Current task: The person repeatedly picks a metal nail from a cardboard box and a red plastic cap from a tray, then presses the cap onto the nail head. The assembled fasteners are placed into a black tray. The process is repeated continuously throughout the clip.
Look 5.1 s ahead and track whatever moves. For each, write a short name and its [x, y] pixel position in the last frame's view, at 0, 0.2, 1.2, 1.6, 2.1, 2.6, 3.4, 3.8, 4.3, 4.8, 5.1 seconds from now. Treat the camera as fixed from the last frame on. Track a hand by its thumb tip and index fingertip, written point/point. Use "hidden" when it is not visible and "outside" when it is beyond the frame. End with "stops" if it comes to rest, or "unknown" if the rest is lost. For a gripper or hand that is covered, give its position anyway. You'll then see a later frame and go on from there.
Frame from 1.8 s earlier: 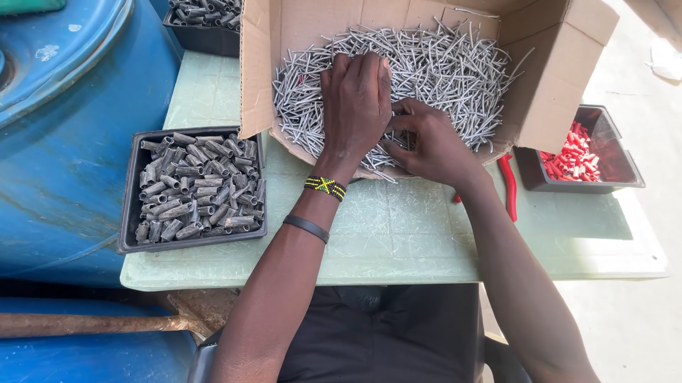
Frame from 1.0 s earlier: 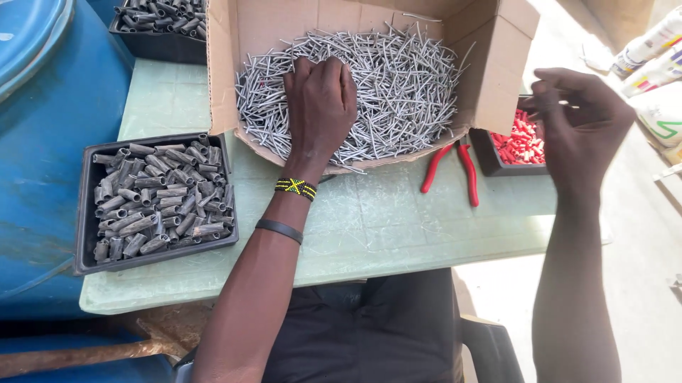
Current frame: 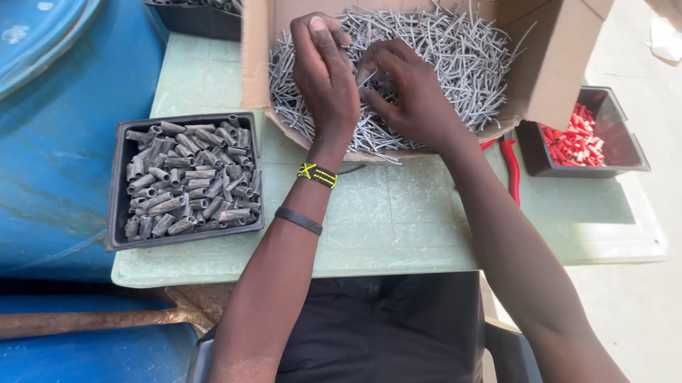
left hand: [317, 27]/[338, 30] [324, 28]/[344, 35] [309, 33]/[333, 42] [312, 35]/[335, 40] [324, 36]/[344, 46] [334, 43]/[348, 52] [348, 44]/[351, 66] stops
right hand: [365, 90]/[361, 71] [386, 70]/[386, 68] [395, 64]/[389, 66] [392, 67]/[383, 64] [399, 70]/[386, 77] [435, 39]/[425, 46] [433, 48]/[418, 51] [425, 55]/[436, 31] [424, 79]/[403, 69] [411, 73]/[391, 67] [380, 92]/[377, 77]

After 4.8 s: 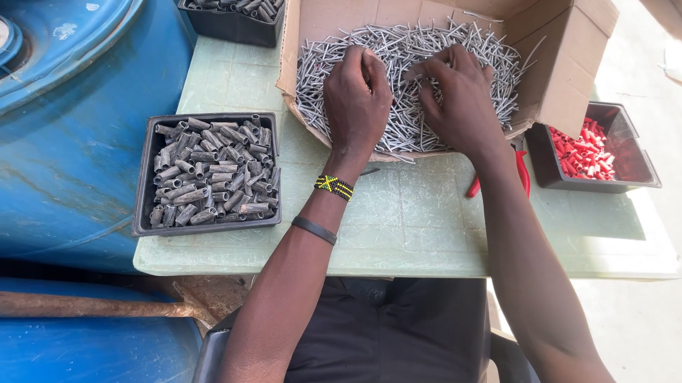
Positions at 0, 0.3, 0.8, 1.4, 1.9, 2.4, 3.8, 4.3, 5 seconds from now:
left hand: [370, 56]/[373, 72] [369, 55]/[372, 73] [374, 57]/[376, 75] [374, 59]/[379, 73] [387, 66]/[386, 81] [386, 70]/[382, 83] [387, 79]/[382, 67] [383, 60]/[391, 70] [381, 59]/[392, 69]
right hand: [428, 84]/[409, 78] [396, 102]/[393, 87] [392, 105]/[391, 97] [394, 85]/[397, 85] [416, 57]/[415, 51] [416, 49]/[421, 43] [367, 55]/[367, 64] [398, 103]/[398, 94] [404, 94]/[399, 94]

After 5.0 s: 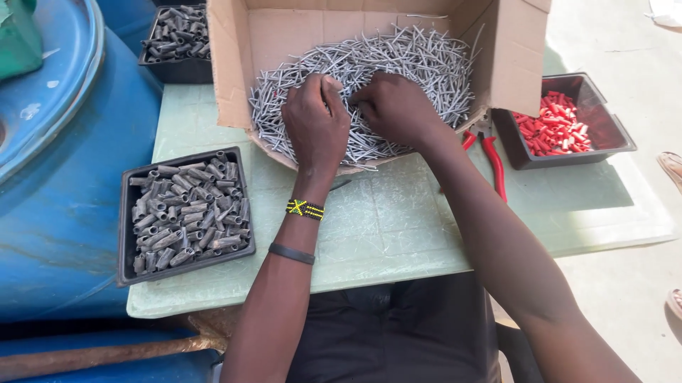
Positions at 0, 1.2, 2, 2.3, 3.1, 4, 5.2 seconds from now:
left hand: [323, 80]/[337, 87] [320, 80]/[337, 85] [326, 80]/[337, 87] [329, 85]/[339, 89] [309, 79]/[330, 81] [307, 78]/[326, 80] [331, 72]/[338, 68]
right hand: [361, 105]/[357, 105] [348, 116]/[357, 114] [362, 59]/[384, 64] [458, 89]/[465, 77] [437, 98]/[423, 87] [347, 112]/[350, 101] [347, 80]/[344, 56]

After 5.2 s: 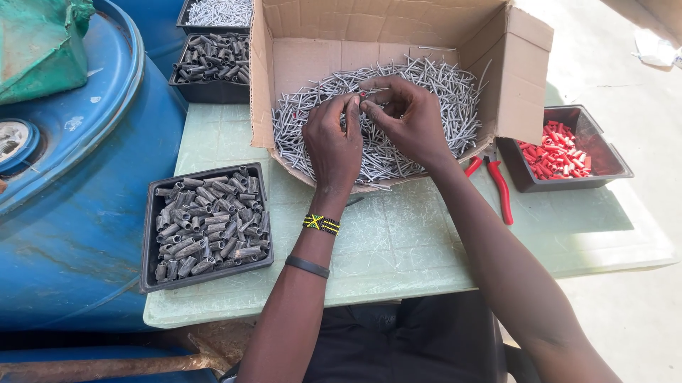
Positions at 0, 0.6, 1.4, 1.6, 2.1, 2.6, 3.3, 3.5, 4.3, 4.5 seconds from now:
small red plastic cap: [363, 94] hidden hidden hidden hidden hidden [372, 117] [371, 116] [378, 161] [379, 160]
thin grey metal nail: [374, 91] [368, 107] [378, 108] [377, 108] [376, 109] hidden hidden hidden hidden hidden
left hand: [351, 97]/[357, 94] [355, 100]/[357, 102] [362, 106]/[366, 105] [362, 109]/[366, 107] [365, 115]/[370, 110] [366, 116]/[370, 111] [358, 115]/[364, 113] [362, 114]/[366, 111] [354, 108]/[357, 104] [349, 108]/[353, 101]
right hand: [366, 105]/[364, 84] [362, 109]/[359, 94] [373, 109]/[369, 98] [374, 110]/[371, 98] [385, 105]/[375, 98] [372, 111]/[373, 107] [377, 114]/[371, 106] [374, 108]/[367, 103] [374, 118]/[373, 105] [384, 164]/[380, 152]

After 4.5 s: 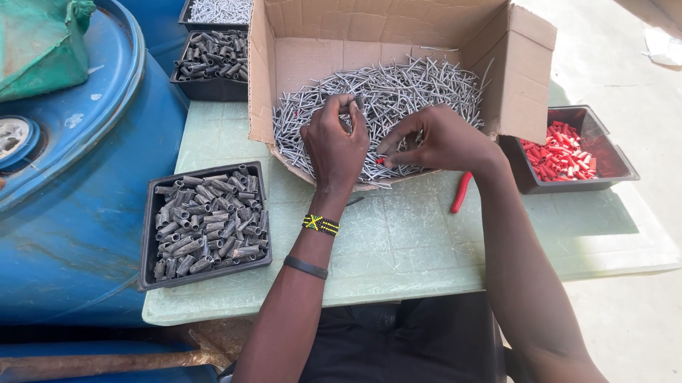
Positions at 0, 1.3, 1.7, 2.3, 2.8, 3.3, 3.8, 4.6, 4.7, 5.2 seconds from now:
left hand: [350, 108]/[354, 100] [362, 109]/[363, 102] [360, 103]/[359, 103] [358, 110]/[367, 116] [362, 111]/[371, 117] [364, 132]/[373, 110] [345, 130]/[363, 111] [338, 127]/[350, 100] [338, 132]/[347, 103] [336, 130]/[344, 106]
right hand: [385, 164]/[381, 152] [570, 92]/[555, 81] [360, 112]/[348, 97] [214, 245]/[188, 246] [211, 240]/[194, 244] [386, 116]/[382, 105] [397, 128]/[396, 118] [380, 142]/[343, 91] [378, 120]/[341, 96] [372, 122]/[358, 108]

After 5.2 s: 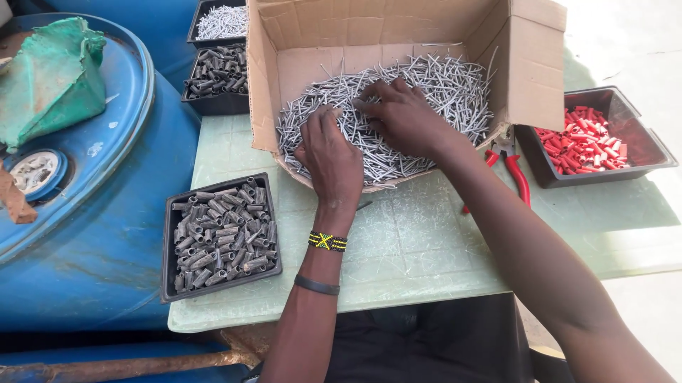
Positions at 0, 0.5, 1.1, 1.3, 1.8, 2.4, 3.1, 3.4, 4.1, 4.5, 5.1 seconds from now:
left hand: [336, 137]/[341, 113] [334, 146]/[341, 116] [336, 140]/[342, 117] [336, 148]/[344, 122] [338, 143]/[347, 124] [339, 147]/[350, 126] [339, 140]/[351, 129] stops
right hand: [373, 126]/[358, 112] [396, 105]/[374, 116] [419, 96]/[380, 79] [401, 119]/[398, 119] [401, 118]/[390, 120] [389, 117]/[387, 126] [393, 125]/[394, 126] [392, 129]/[398, 131] [398, 126]/[393, 124] [388, 141]/[385, 131] [390, 142]/[385, 132]

